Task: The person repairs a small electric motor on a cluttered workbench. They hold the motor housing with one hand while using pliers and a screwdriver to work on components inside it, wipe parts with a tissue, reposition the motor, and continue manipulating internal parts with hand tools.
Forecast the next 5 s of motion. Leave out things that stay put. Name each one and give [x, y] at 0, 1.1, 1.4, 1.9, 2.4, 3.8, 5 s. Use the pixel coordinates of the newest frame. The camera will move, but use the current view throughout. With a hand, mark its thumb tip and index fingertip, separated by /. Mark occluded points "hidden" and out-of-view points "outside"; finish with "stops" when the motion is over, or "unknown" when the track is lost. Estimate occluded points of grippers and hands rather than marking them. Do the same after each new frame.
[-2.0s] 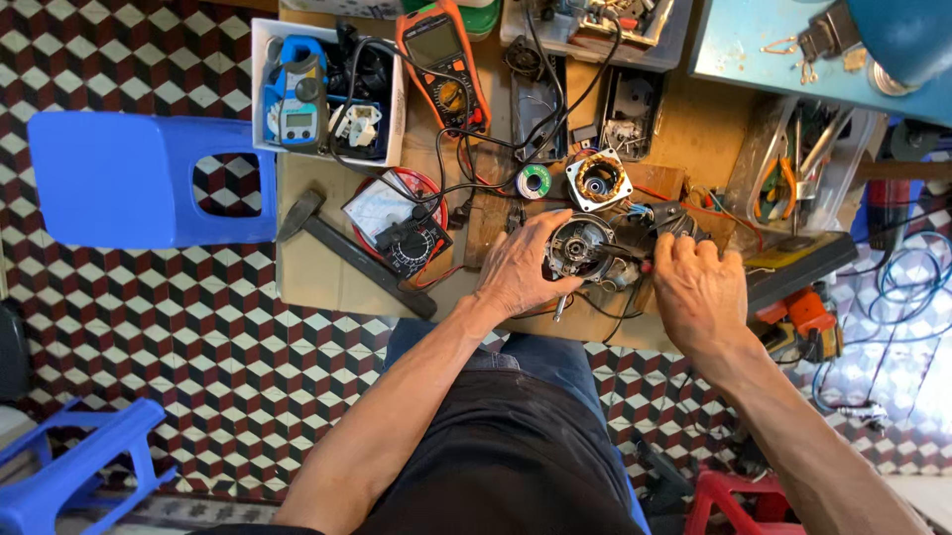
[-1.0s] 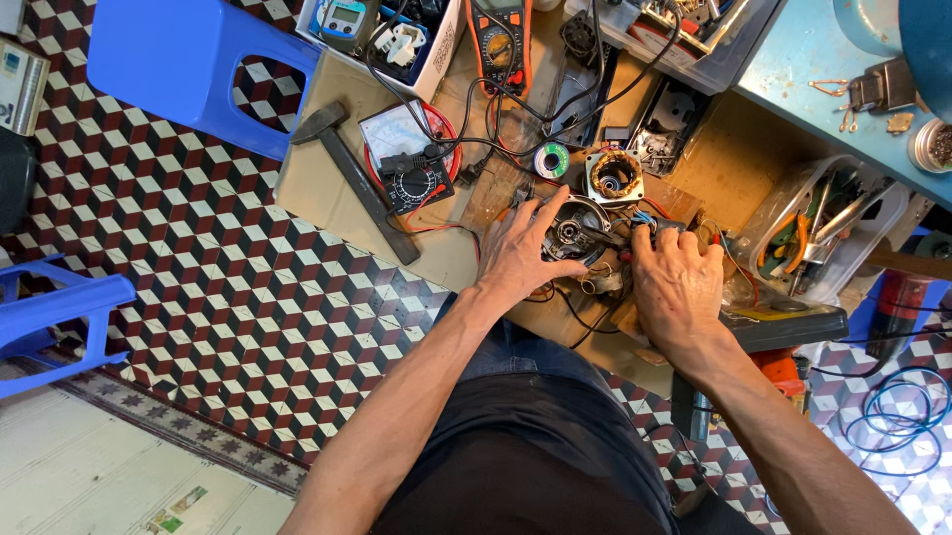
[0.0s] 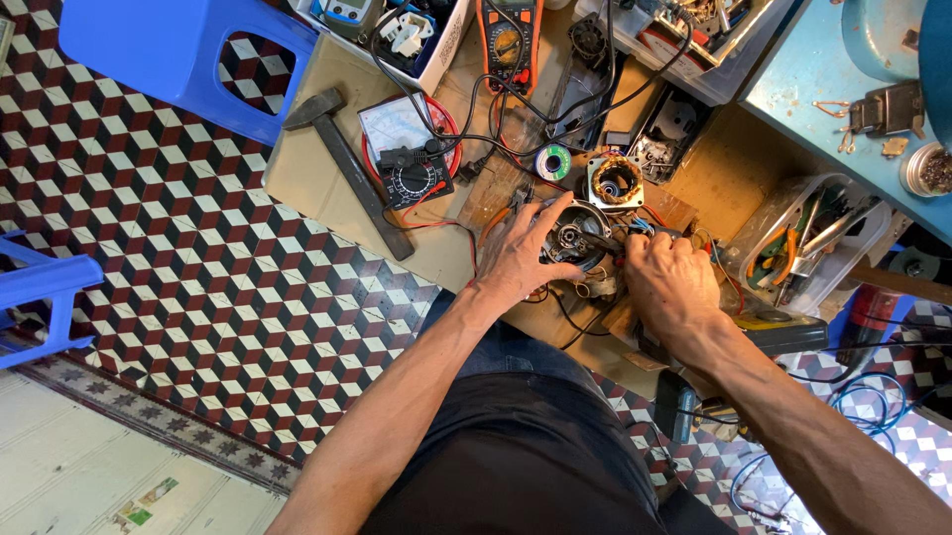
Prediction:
red and black handled pliers: [616, 248] [619, 237] [620, 237] [621, 234] [639, 268] [640, 258] [610, 214]
right hand: [645, 273]/[650, 254] [652, 257]/[656, 237] [648, 253]/[655, 237] [649, 249]/[652, 230] [625, 287]/[647, 304] [623, 252]/[635, 273] [651, 174]/[632, 169]

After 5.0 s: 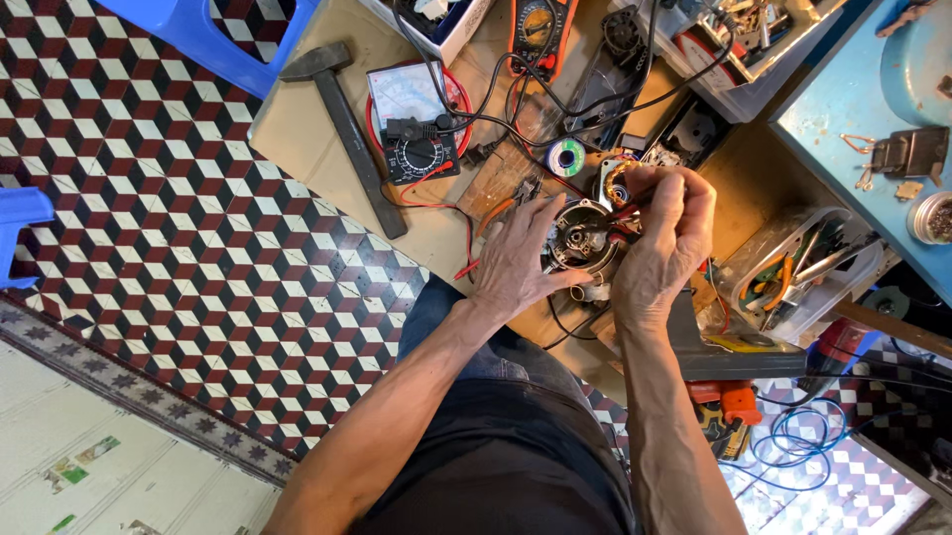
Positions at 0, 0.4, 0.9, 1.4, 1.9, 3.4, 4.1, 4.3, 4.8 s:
red and black handled pliers: [628, 220] [633, 223] [615, 220] [625, 239] [631, 235] [618, 215] [642, 220] [693, 265] [530, 341]
left hand: [584, 278]/[563, 198] [587, 288]/[560, 200] [589, 287]/[562, 199] [590, 287]/[561, 199] [590, 287]/[561, 199] [589, 287]/[564, 201] [588, 286]/[562, 200] [587, 284]/[552, 201] [563, 297]/[562, 318]
right hand: [678, 184]/[658, 176] [678, 202]/[669, 192] [655, 185]/[643, 190] [670, 224]/[662, 206] [687, 223]/[672, 206] [662, 160]/[646, 181] [683, 199]/[671, 193] [771, 277]/[746, 257] [568, 378]/[546, 360]

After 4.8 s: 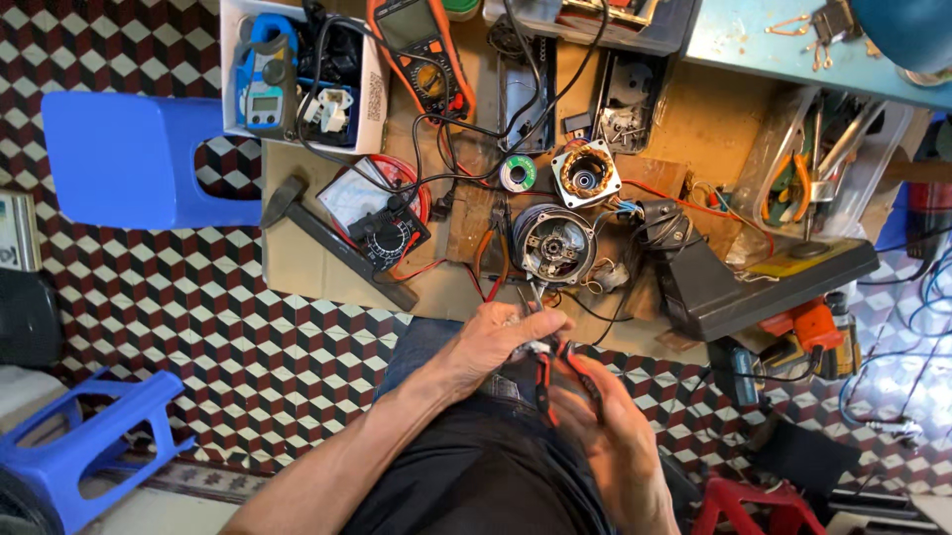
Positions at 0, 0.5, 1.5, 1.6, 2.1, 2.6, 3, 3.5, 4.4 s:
red and black handled pliers: [556, 361] [557, 352] [547, 309] [546, 309] [542, 305] [523, 308] [564, 329] [571, 307] [569, 305]
crumpled white tissue: [528, 351] [498, 299] [527, 262] stops
left hand: [558, 317]/[573, 331] [538, 303]/[534, 282] [547, 297]/[548, 211] [544, 298]/[548, 213] [556, 296]/[547, 214] [557, 295]/[546, 213] [544, 294]/[548, 214] stops
right hand: [604, 384]/[580, 372] [553, 358]/[530, 365] [547, 303]/[526, 328] [548, 303]/[526, 326] [539, 300]/[525, 323] [522, 301]/[501, 322] [553, 328]/[541, 358] [563, 310]/[562, 342] [559, 307]/[563, 339]

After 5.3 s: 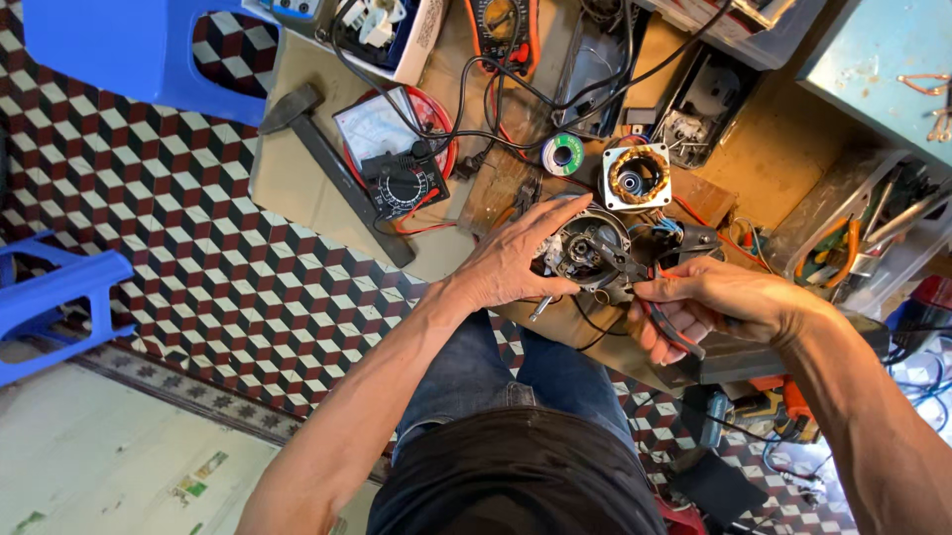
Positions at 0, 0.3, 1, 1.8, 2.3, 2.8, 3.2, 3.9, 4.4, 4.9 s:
red and black handled pliers: [647, 288] [653, 276] [653, 273] [654, 266] [659, 257] [655, 291] [613, 318] [617, 343] [591, 327] [590, 303]
left hand: [572, 295]/[586, 196] [570, 298]/[587, 196] [569, 299]/[585, 197] [571, 301]/[587, 202] [571, 303]/[588, 205] [571, 299]/[588, 198] [566, 297]/[579, 197] [567, 287]/[564, 190] [572, 283]/[580, 190] [576, 286]/[585, 196]
right hand: [641, 283]/[640, 320] [653, 276]/[655, 309] [650, 270]/[660, 302] [642, 264]/[672, 297] [649, 256]/[682, 287] [644, 280]/[656, 320] [611, 325]/[593, 344] [610, 356]/[590, 358] [584, 337]/[566, 343] [585, 309]/[570, 340]

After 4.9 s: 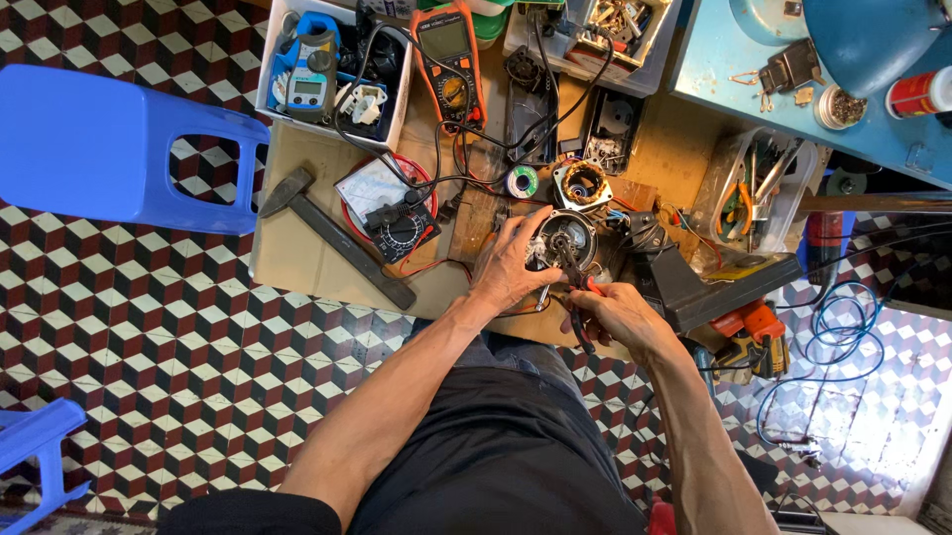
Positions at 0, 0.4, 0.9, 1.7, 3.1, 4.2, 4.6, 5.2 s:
red and black handled pliers: [577, 287] [584, 283] [580, 282] [584, 258] [581, 282] [565, 286] stops
left hand: [561, 280]/[548, 207] [561, 281]/[547, 210] [560, 284]/[559, 207] [564, 282]/[560, 208] [559, 285]/[558, 213] [570, 192]/[554, 207] stops
right hand: [575, 293]/[570, 322] [580, 288]/[583, 319] [576, 286]/[587, 323] [577, 267]/[606, 295] [572, 290]/[589, 307] [559, 294]/[571, 309] [556, 299]/[568, 312] [559, 290]/[551, 309]

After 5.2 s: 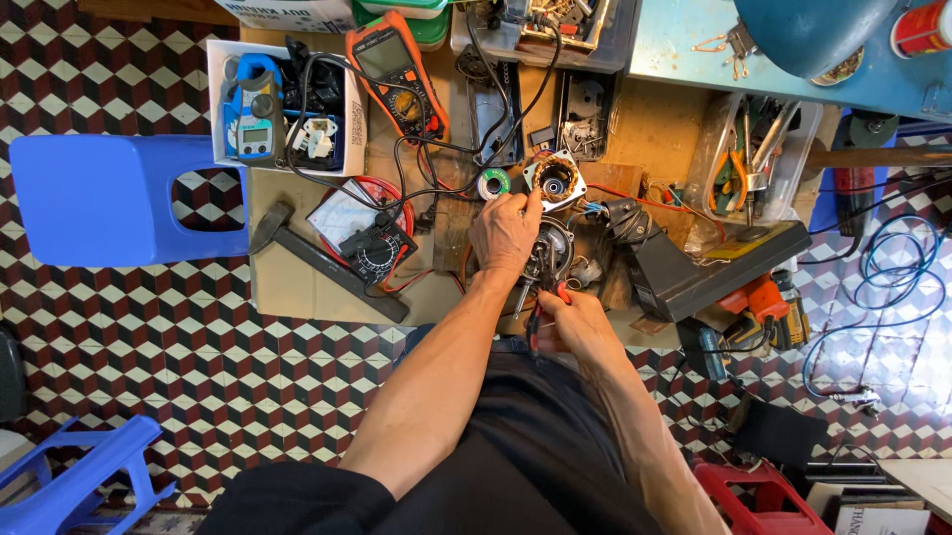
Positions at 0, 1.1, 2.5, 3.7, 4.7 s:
right hand: [544, 291]/[539, 311] [532, 296]/[522, 299] [551, 293]/[545, 316] [550, 296]/[550, 323] [553, 297]/[552, 324]

